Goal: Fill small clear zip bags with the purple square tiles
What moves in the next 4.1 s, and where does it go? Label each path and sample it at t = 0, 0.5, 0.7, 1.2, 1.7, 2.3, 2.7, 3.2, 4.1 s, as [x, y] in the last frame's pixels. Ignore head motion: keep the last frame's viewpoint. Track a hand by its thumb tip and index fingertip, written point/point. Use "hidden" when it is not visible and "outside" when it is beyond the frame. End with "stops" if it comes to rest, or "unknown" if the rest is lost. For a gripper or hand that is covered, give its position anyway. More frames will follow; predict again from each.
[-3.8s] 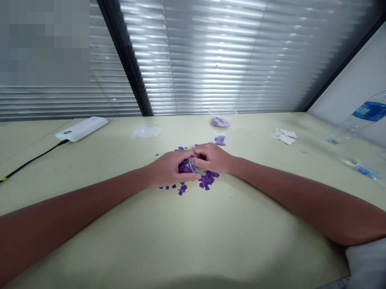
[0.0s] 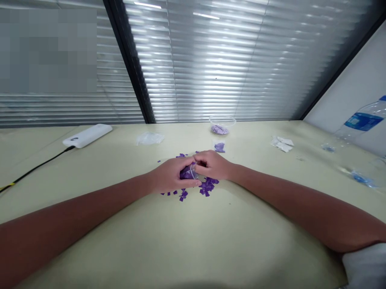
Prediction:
small clear zip bag of purple tiles: [188, 172] [188, 172] [188, 172] [188, 172] [188, 171] [175, 153] [179, 154] [186, 170] [175, 152]
left hand: [201, 183]/[202, 169] [202, 183]/[203, 168] [201, 183]/[202, 168] [201, 183]/[201, 169] [201, 183]/[201, 170] [188, 148]/[181, 158] [191, 153]/[184, 158] [200, 179]/[197, 171] [186, 149]/[177, 159]
right hand: [194, 167]/[204, 169] [194, 167]/[204, 169] [194, 167]/[203, 169] [194, 167]/[203, 169] [194, 167]/[203, 169] [187, 172]/[199, 174] [191, 166]/[205, 170] [191, 162]/[201, 170] [186, 176]/[190, 176]

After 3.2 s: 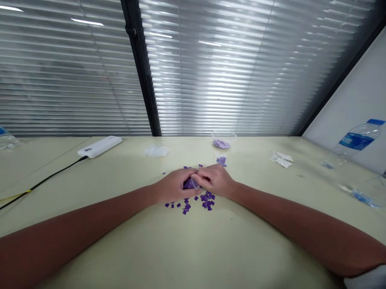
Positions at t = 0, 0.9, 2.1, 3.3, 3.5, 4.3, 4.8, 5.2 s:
small clear zip bag of purple tiles: [191, 182] [181, 165] [172, 163] [176, 167] [172, 166] [181, 164] [188, 178] [187, 173]
pile of purple square tiles: [195, 199] [195, 199] [190, 184] [178, 191] [180, 191] [195, 181] [200, 174] [199, 187]
left hand: [203, 192]/[201, 184] [191, 162]/[182, 171] [178, 153]/[179, 161] [182, 159]/[182, 164] [178, 160]/[178, 164] [190, 167]/[189, 167] [200, 185]/[202, 178] [199, 180]/[200, 174]
right hand: [195, 175]/[204, 183] [190, 188]/[193, 188] [195, 162]/[188, 162] [177, 221]/[165, 204] [178, 212]/[173, 202] [192, 183]/[198, 183] [190, 168]/[200, 175] [197, 168]/[194, 169]

